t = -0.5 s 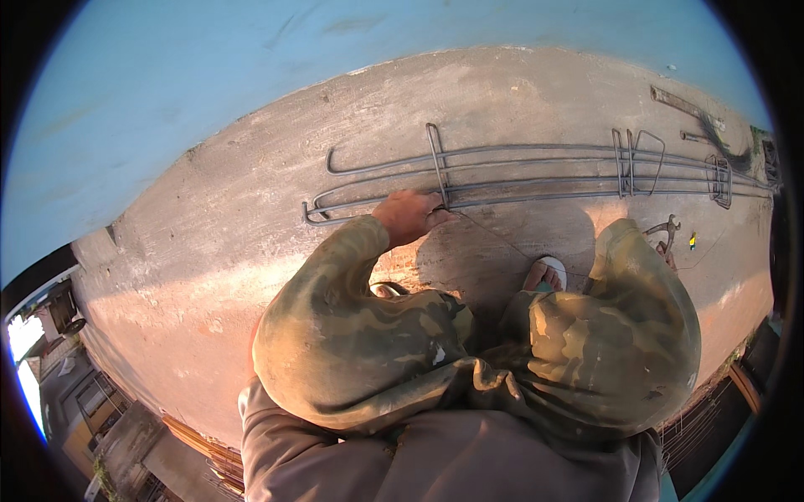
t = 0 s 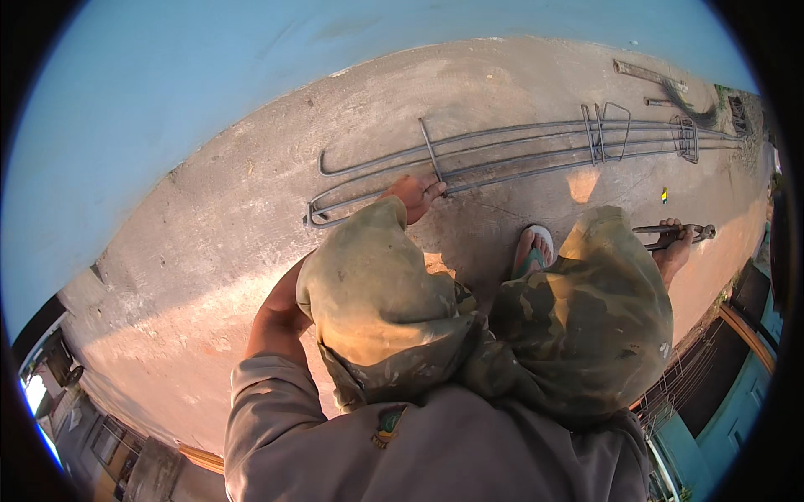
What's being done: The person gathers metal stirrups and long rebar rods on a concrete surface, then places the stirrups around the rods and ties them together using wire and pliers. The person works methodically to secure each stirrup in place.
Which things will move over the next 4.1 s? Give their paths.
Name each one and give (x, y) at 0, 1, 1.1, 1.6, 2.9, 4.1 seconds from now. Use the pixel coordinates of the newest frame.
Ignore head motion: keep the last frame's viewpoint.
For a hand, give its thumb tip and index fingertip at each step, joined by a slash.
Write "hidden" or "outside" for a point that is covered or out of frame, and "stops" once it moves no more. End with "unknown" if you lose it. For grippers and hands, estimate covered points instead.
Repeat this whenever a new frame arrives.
metal pliers: (678, 233) (479, 184) (477, 189) (477, 208) (470, 211) (492, 212)
thin tie wire: (477, 203) (452, 184) (452, 184) (452, 188) hidden hidden
left hand: (443, 189)/(438, 187) (451, 176)/(443, 175) (450, 177)/(442, 178) (452, 177)/(444, 176) (474, 233)/(486, 224) (497, 226)/(510, 207)
right hand: (691, 228)/(682, 228) (514, 207)/(512, 187) (508, 208)/(510, 187) (502, 235)/(499, 219) (488, 236)/(496, 229) (522, 244)/(523, 220)

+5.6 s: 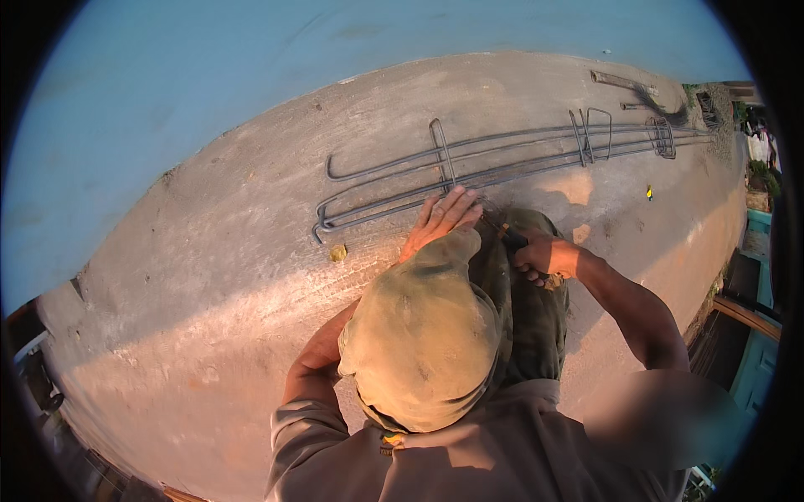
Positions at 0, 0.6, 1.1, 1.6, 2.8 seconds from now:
left hand: (460, 237)/(472, 209) (506, 231)/(510, 225) (503, 231)/(510, 220) (506, 240)/(512, 231) (506, 245)/(504, 233)
right hand: (516, 262)/(516, 263) (537, 251)/(542, 225) (525, 256)/(532, 235) (523, 267)/(527, 249) (561, 262)/(570, 230)

